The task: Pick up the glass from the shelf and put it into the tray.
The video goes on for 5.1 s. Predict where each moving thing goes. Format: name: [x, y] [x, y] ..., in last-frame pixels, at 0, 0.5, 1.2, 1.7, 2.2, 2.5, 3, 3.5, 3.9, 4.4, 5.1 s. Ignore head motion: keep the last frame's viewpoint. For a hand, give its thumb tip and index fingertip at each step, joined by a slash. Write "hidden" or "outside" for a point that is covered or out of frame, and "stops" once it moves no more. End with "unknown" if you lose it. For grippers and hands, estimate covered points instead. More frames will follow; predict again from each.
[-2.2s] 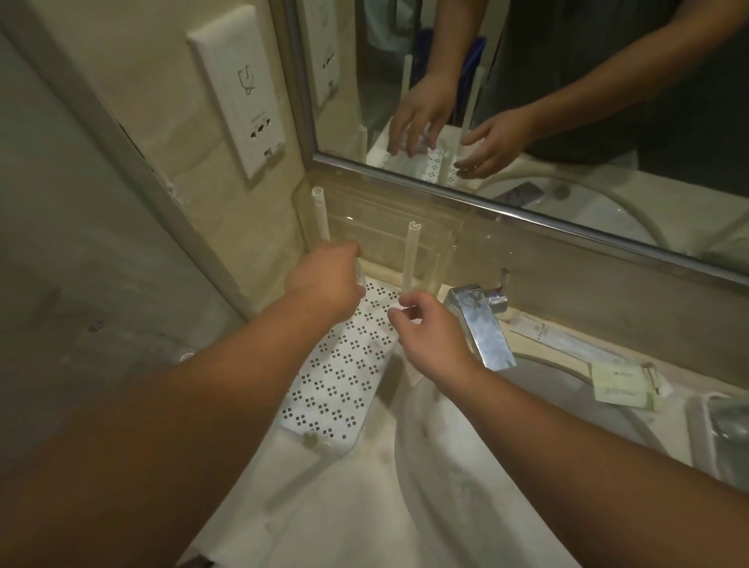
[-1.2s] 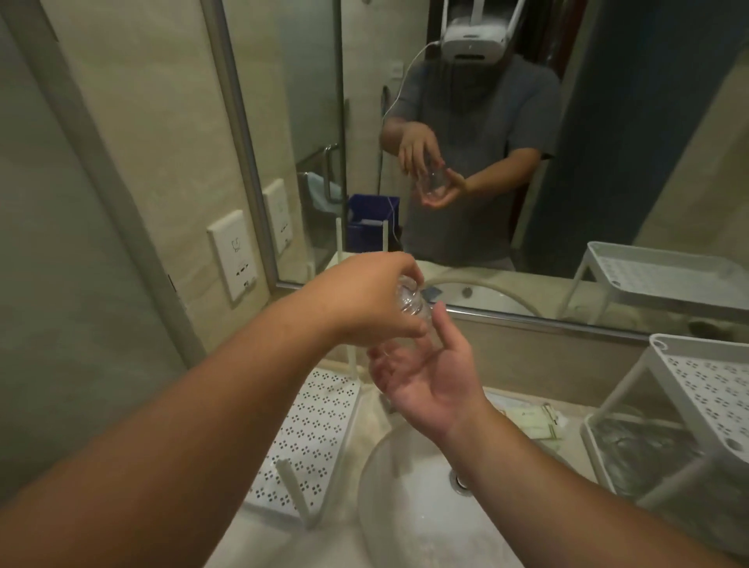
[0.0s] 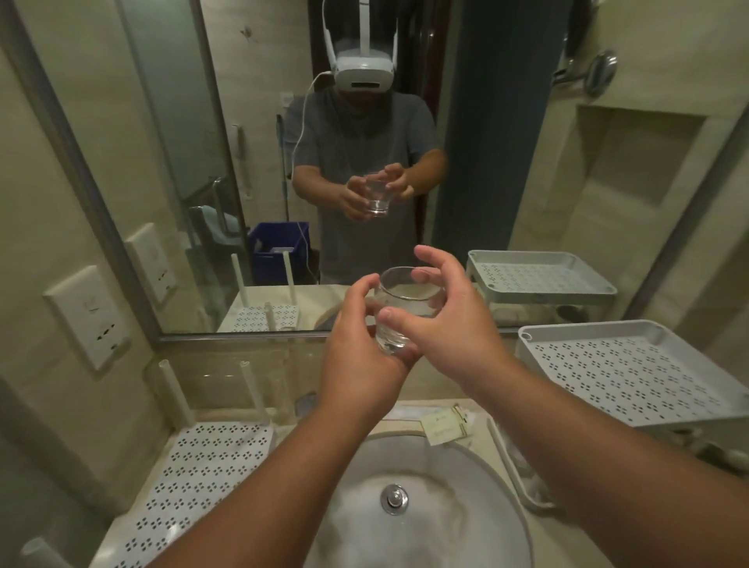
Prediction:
clear drinking glass: [406, 308] [521, 318] [575, 328] [547, 335] [543, 335] [541, 332] [556, 336] stops
left hand: [425, 345]/[381, 276] [545, 351]/[509, 287] [572, 360]/[556, 305] [557, 365]/[534, 311] [539, 366]/[526, 316] [536, 365]/[524, 313] [548, 364]/[517, 320] [545, 470]/[528, 423] [574, 530]/[565, 486] [600, 527]/[579, 487] [614, 508]/[584, 471]
right hand: [376, 307]/[415, 242] [509, 319]/[546, 264] [568, 327]/[592, 283] [547, 332]/[565, 294] [544, 338]/[564, 305] [542, 338]/[564, 305] [561, 346]/[590, 309] [608, 433]/[621, 398] [616, 537]/[616, 487] [622, 496]/[608, 453] [596, 485]/[581, 438]

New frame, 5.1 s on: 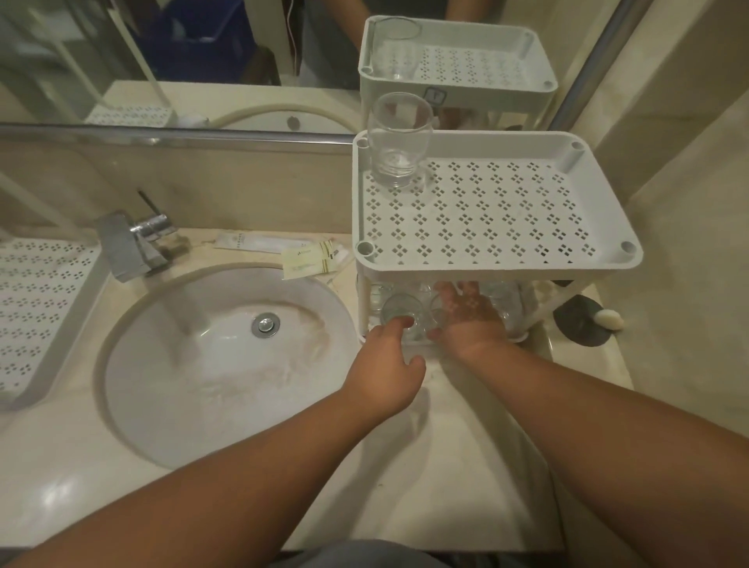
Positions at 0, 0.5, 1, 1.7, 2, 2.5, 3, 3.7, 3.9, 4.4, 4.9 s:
clear drinking glass: [451, 309] [447, 310] [465, 319] [509, 261] [498, 187] [466, 170] [463, 147] stops
left hand: [416, 353]/[409, 316] [412, 349]/[405, 310] [435, 352]/[432, 302] [480, 313]/[486, 214] [455, 234]/[471, 136] [456, 222]/[435, 145] [441, 191]/[434, 140] [428, 283]/[431, 282] [412, 336]/[421, 325] [384, 343]/[382, 327] [376, 351]/[374, 317]
right hand: [429, 329]/[436, 282] [432, 324]/[440, 279] [448, 336]/[467, 286] [473, 268]/[514, 182] [468, 192]/[512, 88] [446, 177]/[468, 101] [440, 152]/[475, 88] [466, 271]/[462, 272] [424, 326]/[431, 307] [373, 329]/[418, 292] [392, 322]/[433, 292]

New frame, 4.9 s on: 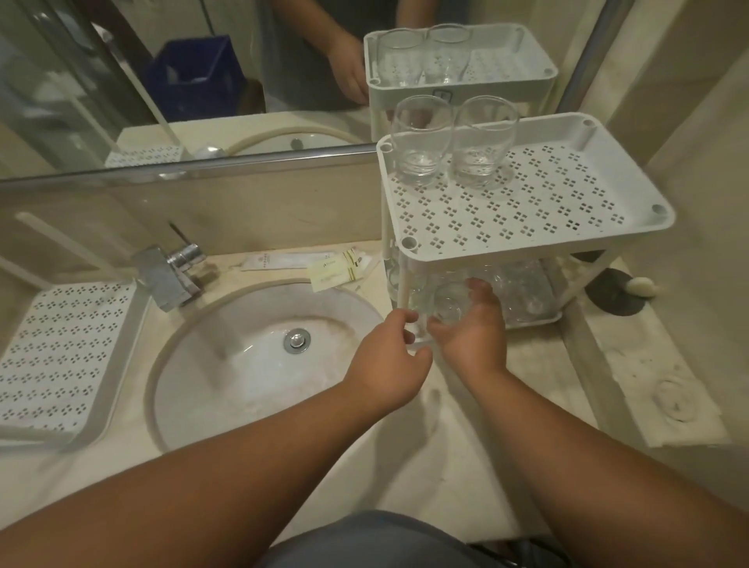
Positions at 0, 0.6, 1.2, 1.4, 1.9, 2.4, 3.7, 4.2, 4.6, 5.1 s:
clear drinking glass: [453, 305] [573, 298] [584, 139] [565, 137] [548, 134] [548, 143] stops
clear drinking glass: hidden hidden hidden hidden hidden hidden [403, 283] [403, 278] [395, 268] [338, 268]
left hand: [424, 344]/[416, 312] [517, 299]/[533, 272] [561, 163]/[550, 145] [570, 165]/[541, 140] [565, 160]/[535, 134] [388, 129]/[383, 80] [417, 300]/[403, 270] [423, 293]/[400, 265] [410, 287]/[387, 245] [365, 280]/[328, 237]
right hand: [431, 316]/[467, 282] [512, 299]/[629, 261] [545, 153]/[633, 90] [538, 153]/[603, 94] [528, 142]/[582, 89] [520, 183]/[540, 156] unknown

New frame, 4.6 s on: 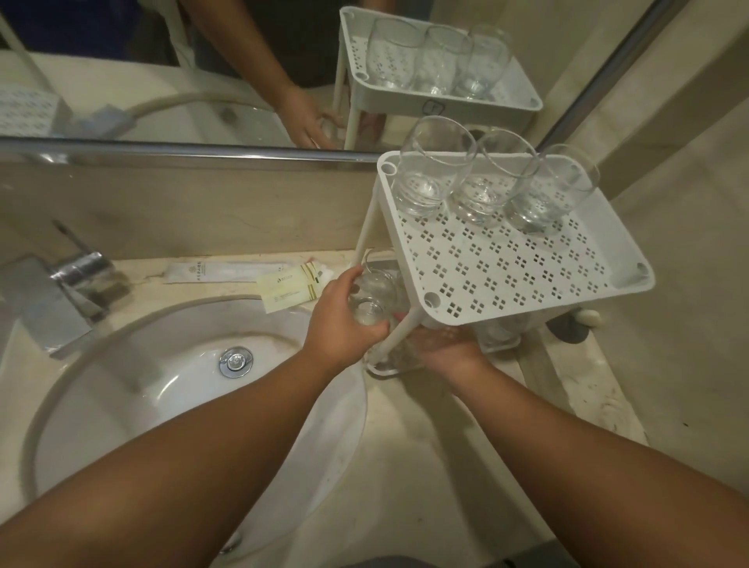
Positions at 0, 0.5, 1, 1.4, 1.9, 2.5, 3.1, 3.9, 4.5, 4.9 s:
clear drinking glass: [373, 296] [327, 310] [372, 279] [539, 222] [523, 224] stops
clear drinking glass: hidden hidden hidden hidden hidden hidden hidden [459, 302] [455, 313] [485, 332]
left hand: [395, 321]/[365, 270] [361, 328]/[320, 277] [436, 332]/[368, 211] [613, 286]/[555, 152] [577, 247]/[516, 170] [547, 259]/[525, 184] [495, 413]/[503, 385] [444, 404]/[428, 370] [442, 406]/[434, 369] [467, 405]/[446, 350]

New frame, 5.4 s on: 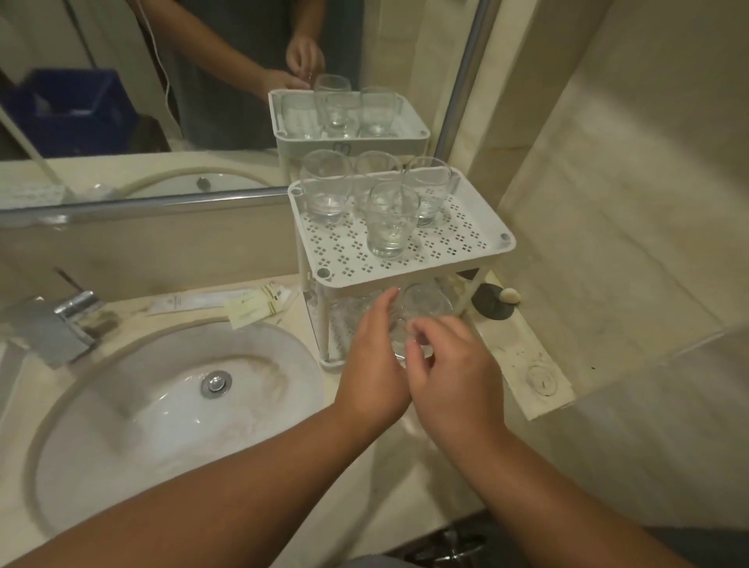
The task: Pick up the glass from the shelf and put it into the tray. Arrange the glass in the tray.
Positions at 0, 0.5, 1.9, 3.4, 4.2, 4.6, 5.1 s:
clear drinking glass: [419, 319] [381, 237] [346, 227] [344, 219] [344, 219] hidden hidden
clear drinking glass: [362, 315] [362, 315] [362, 315] [362, 315] [366, 313] [355, 312] [347, 330]
left hand: [437, 349]/[396, 284] [421, 268]/[355, 201] [359, 245]/[324, 191] [342, 380]/[304, 340] [360, 386]/[323, 353] stops
right hand: [412, 341]/[408, 330] [375, 263]/[399, 195] [348, 240]/[368, 188] [377, 372]/[378, 331] [348, 315]/[380, 282] [343, 327]/[366, 295] [340, 348]/[352, 308]

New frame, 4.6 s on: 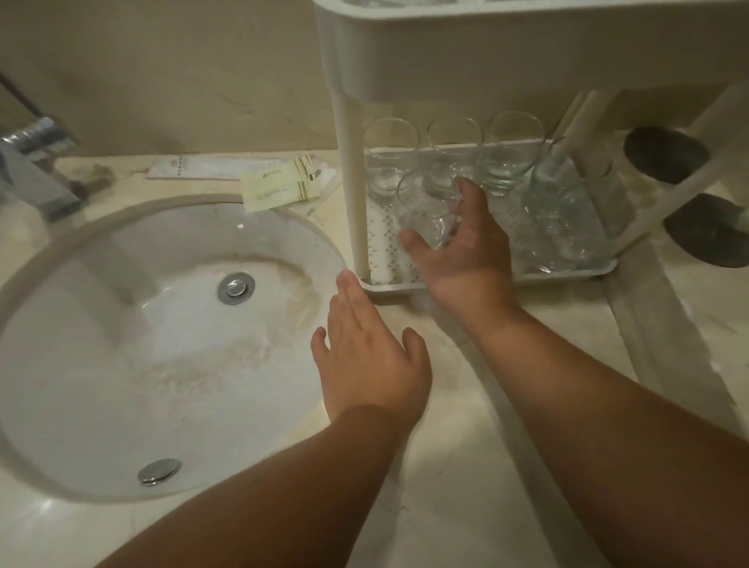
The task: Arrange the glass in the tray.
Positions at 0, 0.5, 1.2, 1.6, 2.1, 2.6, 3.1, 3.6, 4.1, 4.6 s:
clear drinking glass: [428, 208] [409, 235] [401, 242] stops
clear drinking glass: [573, 232] [573, 232] [575, 233] [576, 234] [507, 239] [468, 239] stops
clear drinking glass: [559, 185] [559, 185] [559, 185] [559, 185] [559, 185] [559, 185] [556, 174] [550, 211] [550, 232] [547, 240]
right hand: [402, 228]/[454, 179] [389, 262]/[424, 197] [524, 186]/[538, 149] [552, 229]/[550, 174] [478, 208]/[495, 186] [479, 203]/[474, 186] [535, 169]/[565, 128] [515, 204]/[553, 147] [524, 198]/[541, 168] [527, 203]/[536, 187]

